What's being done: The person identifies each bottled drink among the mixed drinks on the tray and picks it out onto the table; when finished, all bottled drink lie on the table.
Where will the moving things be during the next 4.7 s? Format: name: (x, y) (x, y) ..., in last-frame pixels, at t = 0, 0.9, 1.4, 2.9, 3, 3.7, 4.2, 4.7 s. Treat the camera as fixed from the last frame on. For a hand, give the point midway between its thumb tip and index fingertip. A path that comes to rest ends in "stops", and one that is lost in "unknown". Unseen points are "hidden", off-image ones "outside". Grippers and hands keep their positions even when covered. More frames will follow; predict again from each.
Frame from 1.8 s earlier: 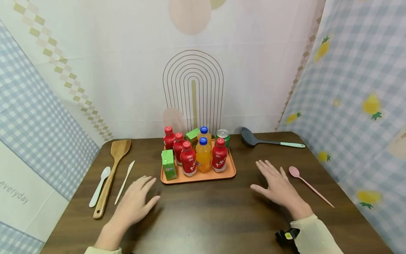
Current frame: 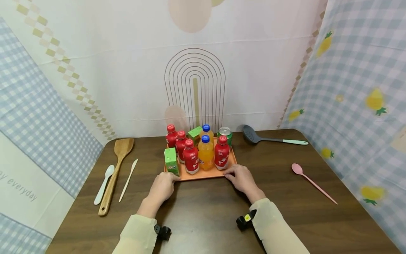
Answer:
right hand: (226, 176) (227, 179) (227, 179) (227, 149) (225, 150) (225, 150) stops

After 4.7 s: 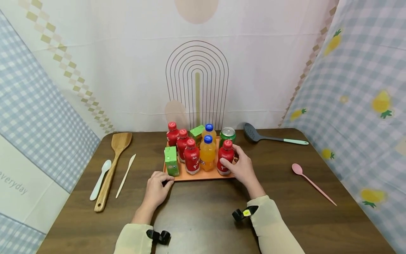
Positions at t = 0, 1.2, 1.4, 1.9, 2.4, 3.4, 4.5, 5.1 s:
red drink bottle: (226, 157) (231, 158) (236, 156) (265, 152) (274, 154) (273, 154) (270, 154) (270, 154)
right hand: (227, 152) (232, 147) (238, 146) (269, 141) (280, 142) (279, 142) stops

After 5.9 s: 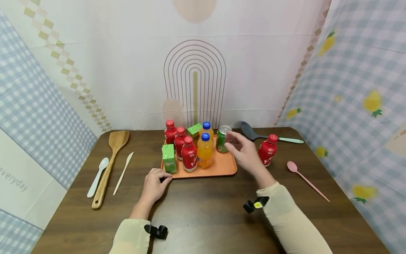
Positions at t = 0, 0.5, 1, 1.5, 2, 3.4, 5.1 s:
orange soda bottle with blue cap: (205, 151) (205, 151) (205, 152) (204, 152) (205, 153) (212, 157) (247, 154)
right hand: (228, 138) (206, 137) (205, 137) (205, 137) (206, 137) (217, 139) (252, 137)

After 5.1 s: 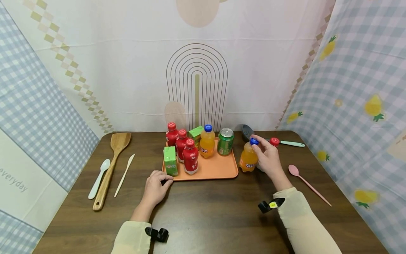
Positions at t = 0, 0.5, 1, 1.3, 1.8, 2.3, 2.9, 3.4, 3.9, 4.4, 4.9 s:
right hand: (254, 140) (252, 141) (253, 140) (253, 140) (253, 140) (252, 139) (229, 140) (198, 144) (189, 143) (190, 143) (197, 144)

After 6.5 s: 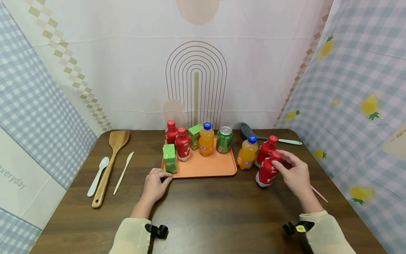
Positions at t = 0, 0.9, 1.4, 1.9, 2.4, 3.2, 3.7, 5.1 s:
right hand: (275, 156) (282, 155) (282, 155) (282, 155) (282, 155) (283, 154) (281, 146) (183, 131)

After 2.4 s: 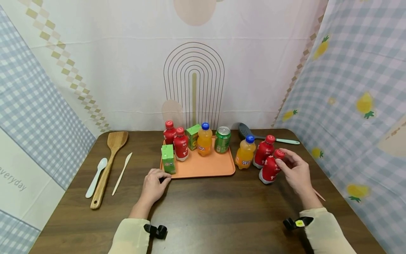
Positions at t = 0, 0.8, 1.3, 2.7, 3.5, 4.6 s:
red drink bottle: (181, 145) (181, 145) (181, 145) (181, 145) (182, 146) (190, 151)
right hand: (279, 155) (280, 153) (278, 146) (181, 131) (178, 133) (186, 138)

